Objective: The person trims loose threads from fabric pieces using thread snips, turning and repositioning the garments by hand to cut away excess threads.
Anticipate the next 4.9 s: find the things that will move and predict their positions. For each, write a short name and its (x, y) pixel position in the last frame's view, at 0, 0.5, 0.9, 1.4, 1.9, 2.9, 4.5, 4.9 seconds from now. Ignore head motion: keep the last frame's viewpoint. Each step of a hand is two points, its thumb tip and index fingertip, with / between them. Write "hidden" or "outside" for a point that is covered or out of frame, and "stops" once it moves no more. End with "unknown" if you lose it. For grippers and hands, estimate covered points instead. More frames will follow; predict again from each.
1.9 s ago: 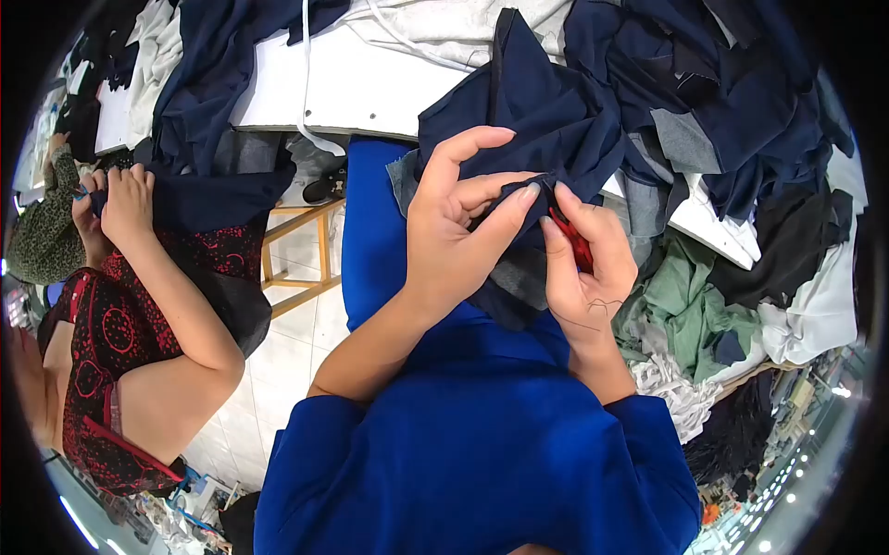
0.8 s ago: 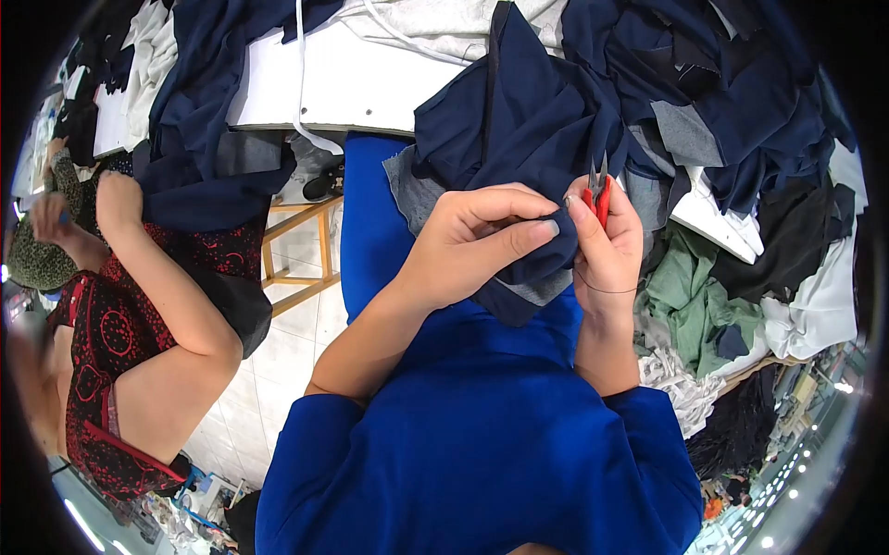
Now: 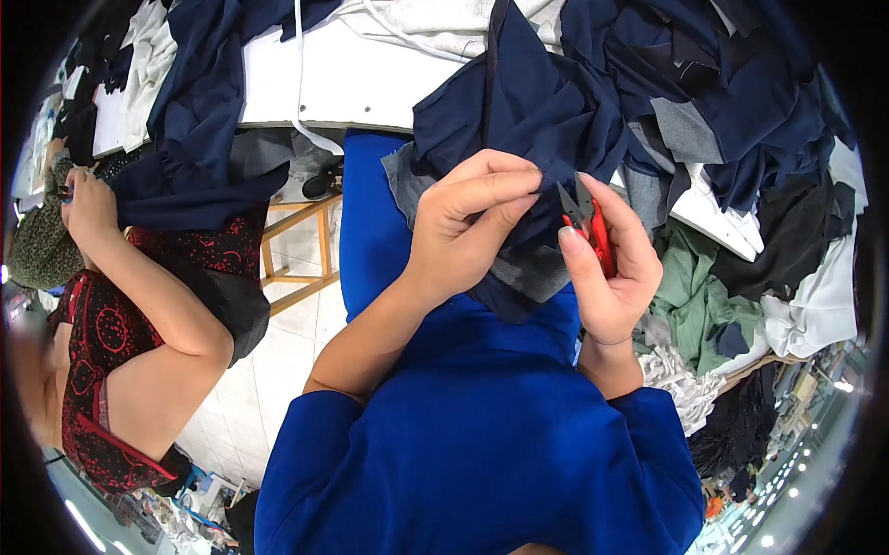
navy fabric garment: (514, 128) (516, 128) (517, 129) (517, 129) (512, 131) (508, 134) (505, 141) (504, 145)
red thread snips: (588, 226) (584, 226) (577, 219) (581, 225) (603, 209) (597, 202) hidden (605, 202)
left hand: (530, 201)/(545, 183) (527, 192)/(543, 180) (524, 190)/(544, 179) (521, 188)/(538, 173) (521, 196)/(541, 184) (505, 195)/(531, 195) (495, 197)/(524, 205) (500, 207)/(525, 215)
right hand: (562, 234)/(583, 183) (559, 234)/(579, 182) (560, 223)/(570, 177) (560, 229)/(576, 176) (582, 208)/(601, 162) (574, 209)/(593, 162) unknown

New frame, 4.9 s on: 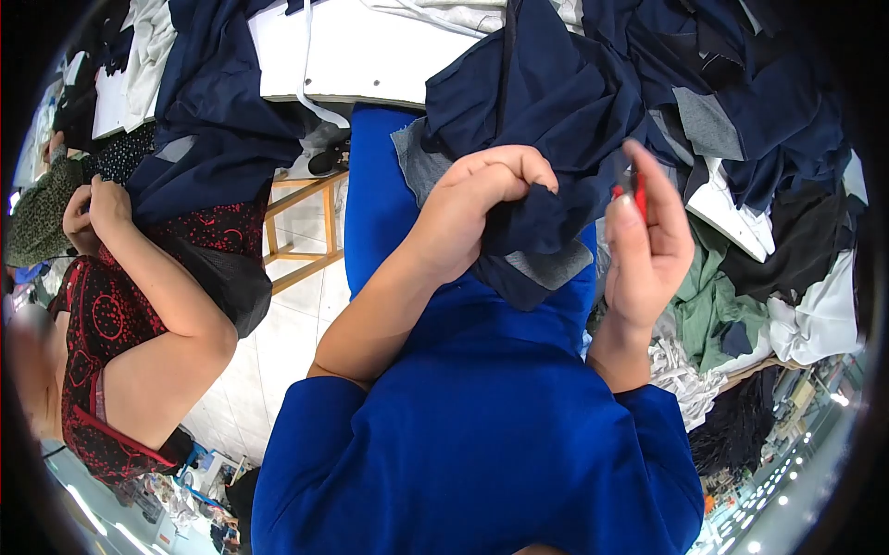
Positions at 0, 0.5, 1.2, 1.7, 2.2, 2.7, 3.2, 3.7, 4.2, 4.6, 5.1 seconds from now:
red thread snips: (633, 191) (586, 223) (582, 209) (600, 226) (583, 217) (581, 197) (611, 198) (585, 213) (585, 210) (612, 222) (663, 204)
left hand: (521, 189)/(549, 200) (512, 178)/(540, 183) (532, 182)/(561, 190) (521, 178)/(546, 186) (515, 176)/(540, 183) (532, 171)/(558, 183) (521, 169)/(549, 176) (513, 163)/(546, 170) (515, 165)/(548, 172) (539, 187)/(566, 201) (548, 199)/(575, 212)
right hand: (611, 204)/(625, 152) (566, 230)/(576, 175) (574, 216)/(581, 171) (576, 227)/(591, 172) (565, 223)/(574, 172) (577, 203)/(577, 158) (603, 208)/(605, 155) (564, 218)/(574, 163) (566, 208)/(578, 152) (580, 192)/(595, 172) (621, 173)/(607, 165)

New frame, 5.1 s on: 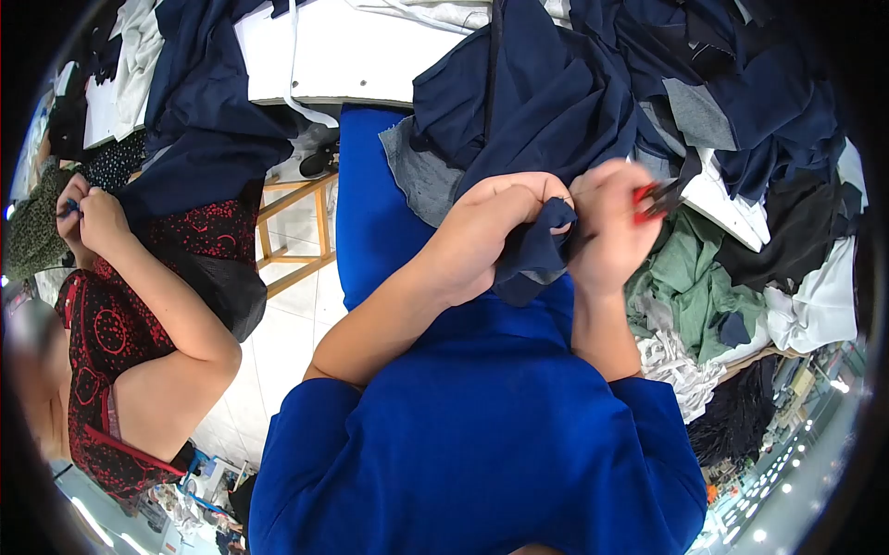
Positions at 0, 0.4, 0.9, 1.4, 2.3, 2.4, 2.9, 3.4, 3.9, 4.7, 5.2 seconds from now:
red thread snips: (653, 201) (605, 220) (601, 270) (589, 290) (587, 228) (587, 228) (589, 229) (606, 219) (715, 205) (574, 222) (573, 212)
left hand: (537, 199)/(563, 212) (546, 204)/(557, 199) (530, 207)/(539, 182) (537, 218)/(548, 223) (534, 199)/(529, 182) (534, 198)/(529, 180) (532, 196)/(531, 179) (526, 201)/(533, 180) (539, 214)/(545, 195) (529, 186)/(527, 175) (527, 193)/(525, 176)
right hand: (610, 171)/(596, 163) (554, 211)/(554, 165) (567, 209)/(577, 198) (564, 232)/(573, 218) (562, 232)/(584, 199) (561, 233)/(584, 199) (560, 232)/(582, 199) (578, 227)/(606, 190) (701, 185)/(689, 179) (551, 224)/(567, 205) (549, 212)/(566, 193)

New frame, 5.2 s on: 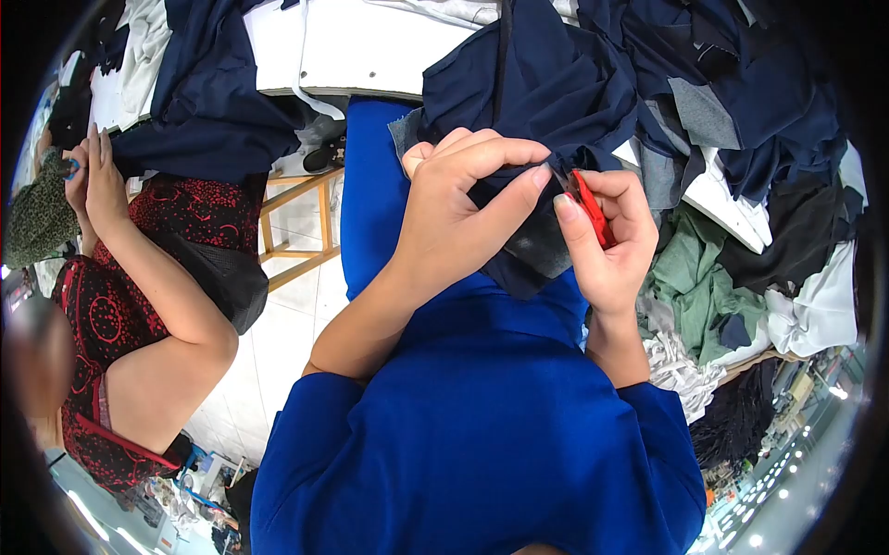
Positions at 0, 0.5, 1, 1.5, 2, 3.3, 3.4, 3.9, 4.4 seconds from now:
navy fabric garment: (528, 114) (529, 117) (530, 123) (534, 169) (608, 166) (721, 247) (724, 250) (539, 90) (546, 101)
red thread snips: (585, 203) (619, 188) (700, 191) (644, 145) (752, 204) hidden hidden (806, 255) (742, 219)
left hand: (540, 182)/(537, 166) (532, 179)/(535, 162) (545, 194)/(552, 194) (542, 398)/(528, 393) (498, 158)/(494, 153) (560, 228)/(574, 213) (565, 211)/(572, 204) unknown
right hand: (561, 202)/(577, 184) (595, 197)/(616, 162) (679, 171)/(658, 167) (634, 129)/(632, 129) (730, 180)/(728, 181) (803, 322)/(808, 286) (804, 327)/(809, 291) (793, 244)/(789, 214) (731, 192)/(734, 196)

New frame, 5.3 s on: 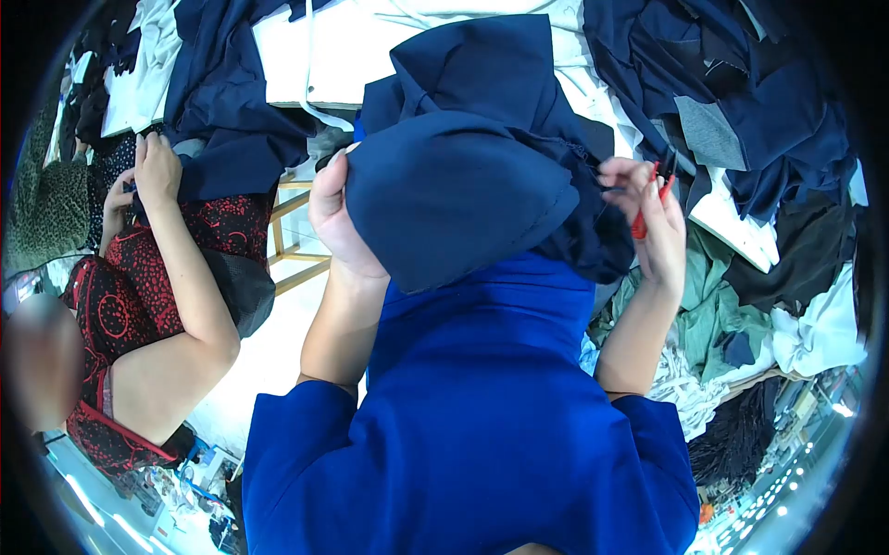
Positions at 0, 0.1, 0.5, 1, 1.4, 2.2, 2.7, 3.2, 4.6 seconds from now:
navy fabric garment: (479, 160) (479, 157) (484, 154) (487, 129) (497, 119) (486, 125) (485, 133) (481, 133) (479, 129)
red thread snips: (654, 191) (596, 189) (657, 171) (666, 185) (597, 204) (589, 188) (610, 214) (607, 212) (596, 196)
left hand: (337, 154)/(382, 141) (329, 163)/(367, 152) (365, 139)/(362, 119) (547, 180)/(550, 176) (529, 164)/(532, 158) (532, 192)/(538, 185) (530, 212)/(536, 205) (529, 213)/(535, 205) (527, 201)/(532, 190)
right hand: (635, 177)/(611, 169) (593, 188)/(572, 168) (606, 173)/(630, 185) (626, 171)/(633, 183) (596, 216)/(589, 204) (580, 206)/(578, 186) (574, 217)/(572, 211) (570, 220)/(572, 214) (583, 216)/(590, 157)

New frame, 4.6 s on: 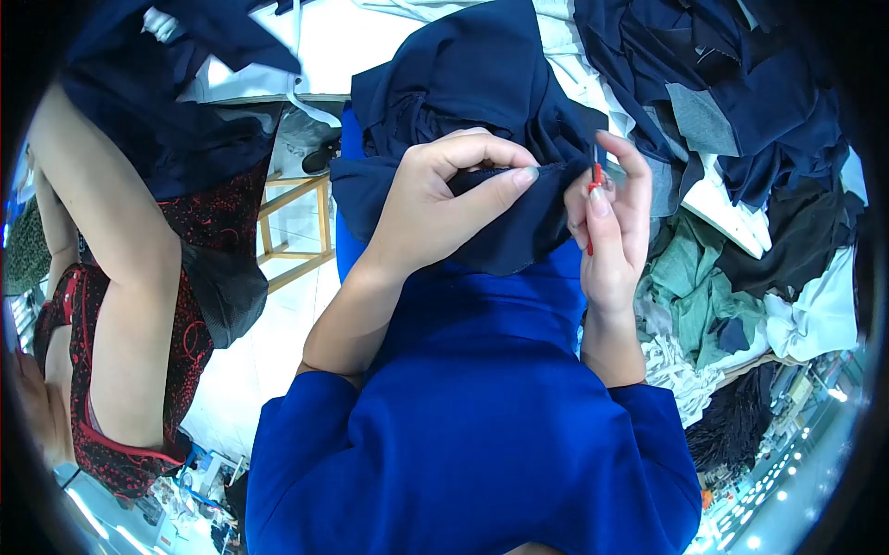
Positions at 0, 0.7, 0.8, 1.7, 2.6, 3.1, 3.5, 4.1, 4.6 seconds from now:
red thread snips: (596, 180) (579, 214) (579, 214) (577, 212) (583, 206) (582, 208) stops
right hand: (584, 201)/(589, 142) (554, 213)/(577, 170) (553, 212)/(577, 169) (553, 211)/(573, 168) (559, 207)/(582, 164) (560, 211)/(580, 166) (553, 217)/(573, 172) (553, 214)/(572, 168) (560, 214)/(574, 173)

